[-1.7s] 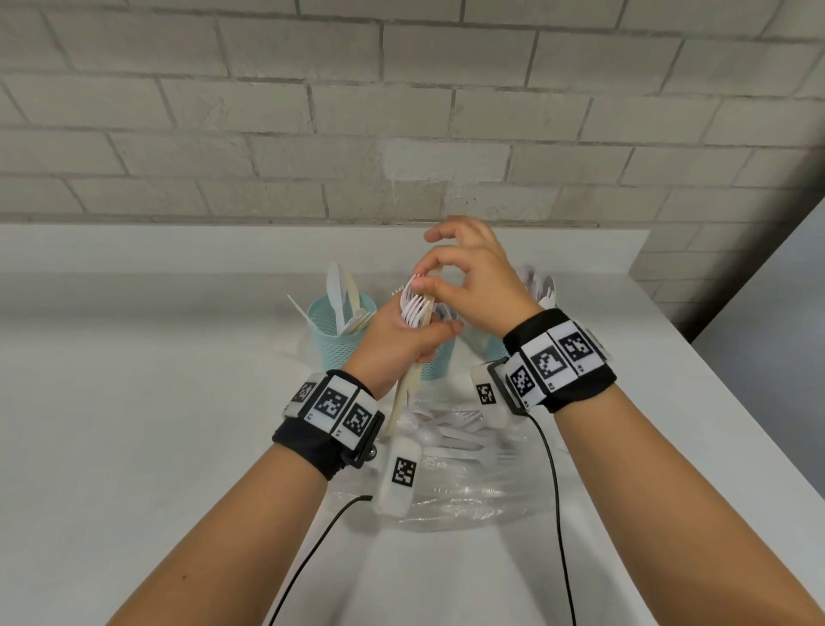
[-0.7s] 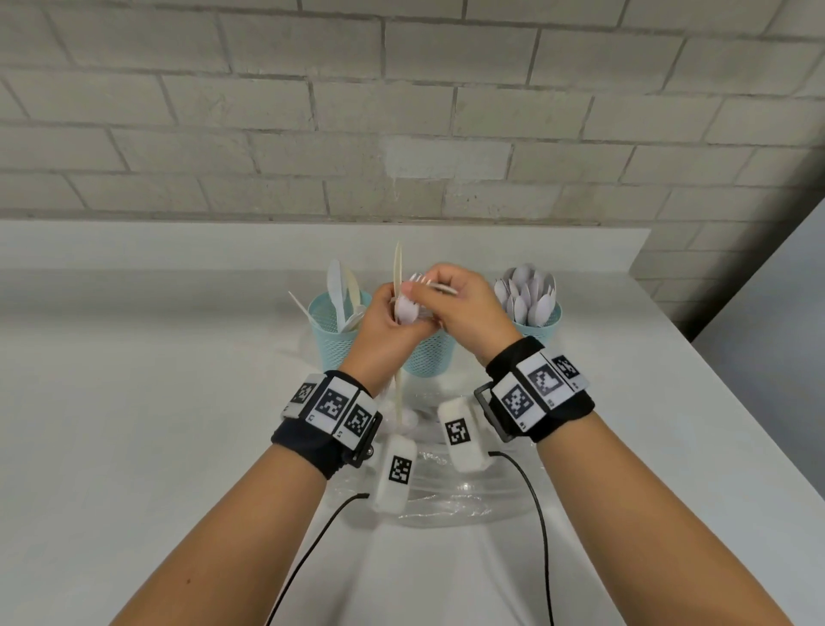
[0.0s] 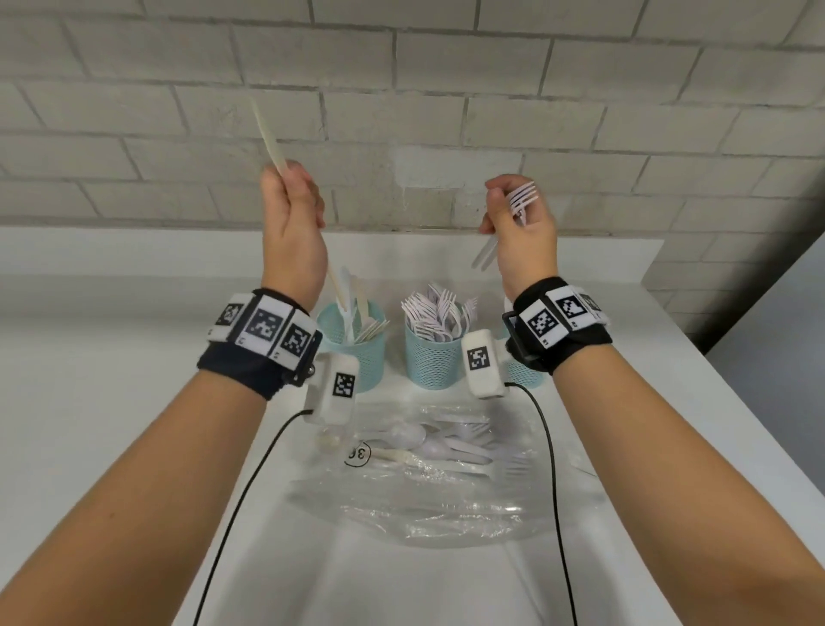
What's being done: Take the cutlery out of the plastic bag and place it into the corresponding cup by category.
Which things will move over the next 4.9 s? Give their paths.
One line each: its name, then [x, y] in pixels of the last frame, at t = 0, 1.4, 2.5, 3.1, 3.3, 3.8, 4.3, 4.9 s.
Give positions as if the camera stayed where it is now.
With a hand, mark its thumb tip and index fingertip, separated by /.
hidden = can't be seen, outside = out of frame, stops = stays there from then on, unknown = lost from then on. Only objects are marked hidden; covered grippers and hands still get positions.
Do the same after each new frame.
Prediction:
clear plastic bag: [432, 478] [450, 466] [445, 444] [438, 440] [441, 439] [442, 438] [446, 441] [440, 444]
left hand: [292, 170]/[312, 181] [393, 469]/[420, 465] [406, 458]/[397, 425] [411, 459]/[403, 404] [420, 456]/[415, 414] [429, 464]/[433, 398] [414, 458]/[415, 417] [394, 451]/[403, 419]
right hand: [493, 192]/[491, 189] [481, 498]/[472, 491] [478, 441]/[466, 434] [454, 447]/[447, 408] [470, 446]/[480, 410] [467, 432]/[459, 381] [479, 448]/[478, 405] [478, 455]/[484, 420]

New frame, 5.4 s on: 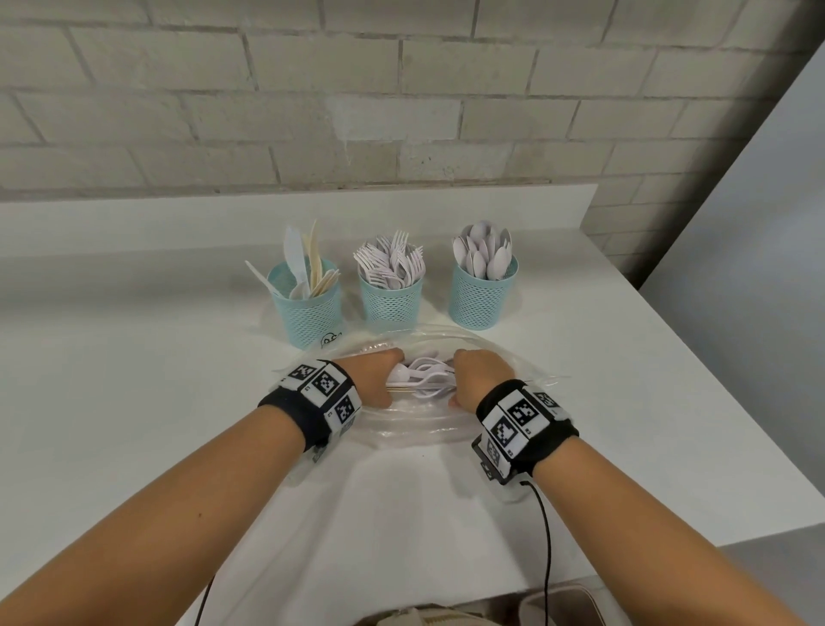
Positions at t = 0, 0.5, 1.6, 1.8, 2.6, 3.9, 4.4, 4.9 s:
clear plastic bag: [419, 387] [425, 393] [419, 393] [419, 393] [396, 413] stops
bunch of mixed plastic cutlery: [421, 377] [429, 379] [414, 372] [413, 378] [427, 344] [338, 274] [349, 294] [282, 275]
cream plastic knife: hidden hidden hidden hidden hidden [425, 235] [393, 231] [422, 211]
white plastic knife: hidden hidden hidden hidden hidden hidden [375, 265] [403, 237]
left hand: [388, 397]/[402, 375] [394, 398]/[403, 379] [392, 389]/[380, 372] [399, 398]/[377, 382] [415, 389]/[408, 393] [373, 279]/[372, 281] [387, 304]/[382, 285] [317, 274]/[315, 279]
right hand: [454, 386]/[455, 363] [448, 396]/[454, 377] [466, 377]/[458, 362] [465, 376]/[458, 367] [489, 355]/[447, 343] [418, 231]/[422, 237] [370, 241]/[380, 257] [406, 186]/[390, 189]

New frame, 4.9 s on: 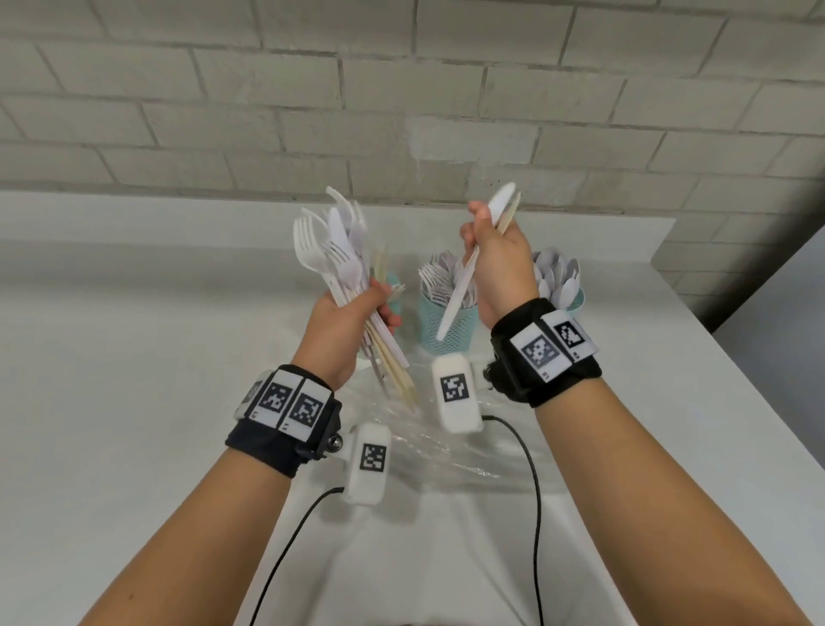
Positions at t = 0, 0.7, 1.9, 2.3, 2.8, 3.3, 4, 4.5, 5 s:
bunch of mixed plastic cutlery: [355, 287] [308, 266] [395, 293] [389, 297] [376, 286] [343, 263] [328, 339] [259, 332] [264, 353]
few white plastic forks: hidden hidden [464, 248] [459, 242] [488, 207] [485, 222] [453, 264] hidden hidden
left hand: [386, 288]/[384, 293] [344, 271]/[337, 272] [429, 315]/[432, 302] [422, 313]/[430, 306] [407, 280]/[396, 293] [374, 254]/[368, 266] [341, 369]/[329, 373] [282, 359]/[270, 365] [300, 361]/[295, 364]
right hand: [483, 211]/[467, 212] [360, 240]/[358, 236] [435, 225]/[437, 236] [453, 218]/[444, 222] [501, 175]/[497, 156] [479, 204]/[469, 189] [443, 260]/[454, 266] [322, 343]/[332, 351] [336, 447]/[344, 435]

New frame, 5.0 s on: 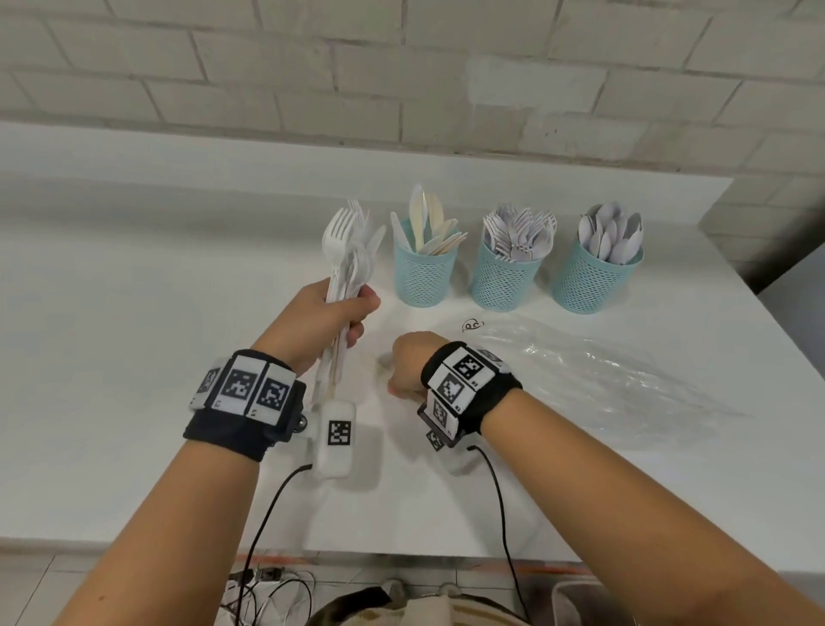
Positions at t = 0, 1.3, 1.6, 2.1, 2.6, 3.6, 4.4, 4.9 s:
bunch of mixed plastic cutlery: [343, 290] [429, 266] [423, 252] [382, 197] [315, 173] [387, 227] [364, 215] [388, 220]
cream plastic knife: hidden [577, 159] [517, 196] [444, 253] [474, 221] [574, 116] [441, 184] [441, 219]
white plastic knife: hidden [531, 200] [517, 218] [455, 268] [473, 248] [523, 194] [446, 202] hidden
cream plastic knife: hidden hidden hidden hidden [427, 254] [563, 132] [445, 181] hidden
left hand: [376, 299]/[371, 303] [463, 284]/[462, 277] [456, 243]/[446, 253] [419, 178]/[404, 196] [347, 150]/[342, 168] [416, 238]/[423, 205] [388, 233]/[396, 204] [413, 242]/[427, 213]
right hand: [400, 384]/[405, 375] [557, 148]/[542, 144] [470, 208]/[475, 213] [427, 278]/[428, 288] [441, 273]/[444, 294] [529, 118]/[494, 161] [410, 185]/[409, 192] [436, 141]/[425, 162]

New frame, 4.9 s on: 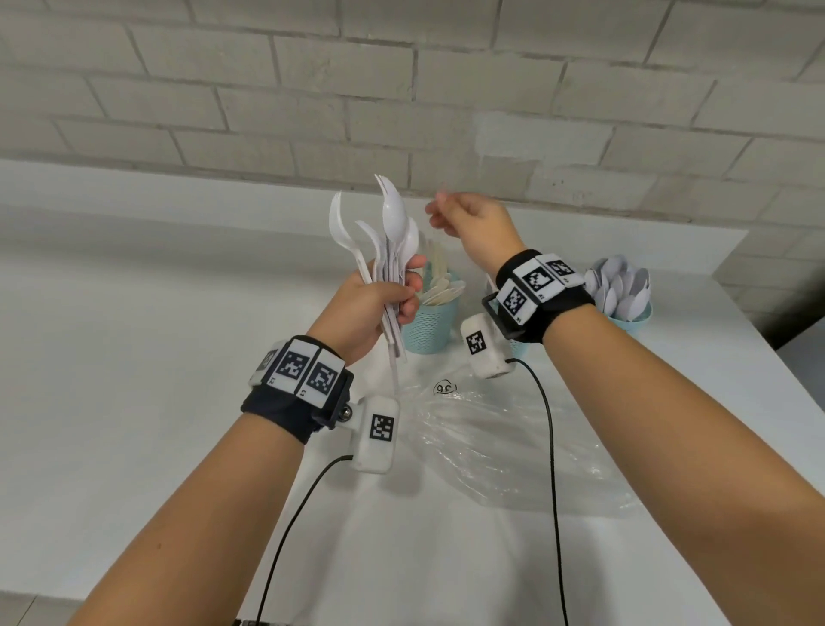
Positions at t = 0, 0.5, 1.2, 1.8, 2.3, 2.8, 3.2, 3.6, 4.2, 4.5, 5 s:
bunch of mixed plastic cutlery: [385, 274] [474, 278] [529, 285] [526, 288] [524, 290] [528, 288] [494, 260] [520, 186] [545, 235] [545, 248] hidden
few white plastic spoons: hidden [509, 262] [595, 258] [641, 256] [580, 284] [599, 271] [720, 239] [750, 198] [664, 257] [626, 281] hidden
left hand: [410, 295]/[424, 268] [493, 300]/[510, 279] [559, 304]/[564, 301] [567, 302]/[550, 299] [555, 305]/[568, 289] [568, 301]/[559, 275] [539, 272]/[514, 284] [567, 184]/[549, 199] [574, 250]/[563, 241] [568, 236]/[561, 232] [546, 250]/[530, 262]
right hand: [437, 196]/[427, 215] [523, 220]/[514, 238] [562, 251]/[575, 250] [609, 233]/[628, 233] [537, 282]/[557, 298] [558, 279]/[585, 285] [701, 217]/[709, 216] [733, 171]/[729, 147] [637, 252]/[637, 239] [642, 255]/[630, 242] [631, 263]/[619, 265]

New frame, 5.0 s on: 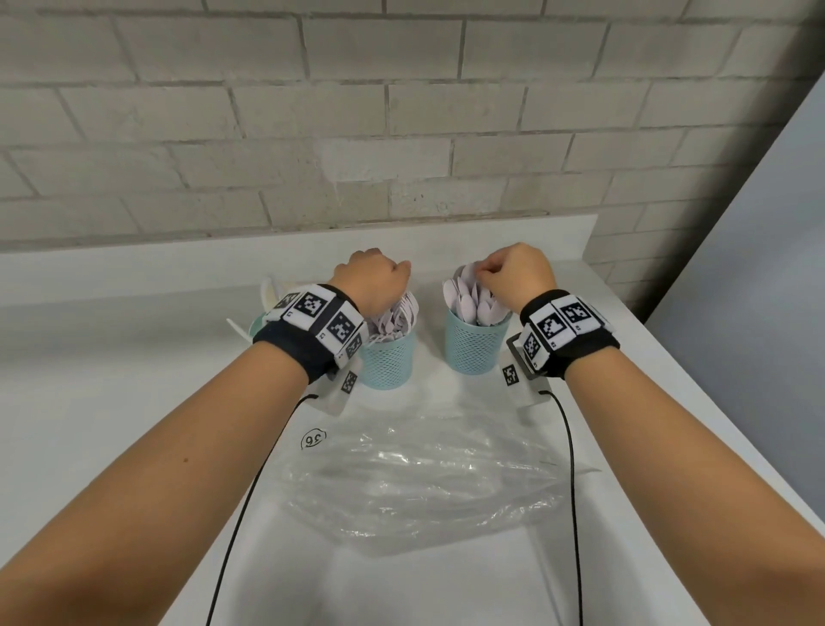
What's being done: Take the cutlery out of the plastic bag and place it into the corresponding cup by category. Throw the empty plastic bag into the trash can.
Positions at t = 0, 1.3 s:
left hand: [397, 271]/[388, 284] [380, 499]/[361, 475]
right hand: [481, 268]/[474, 272] [467, 482]/[434, 449]

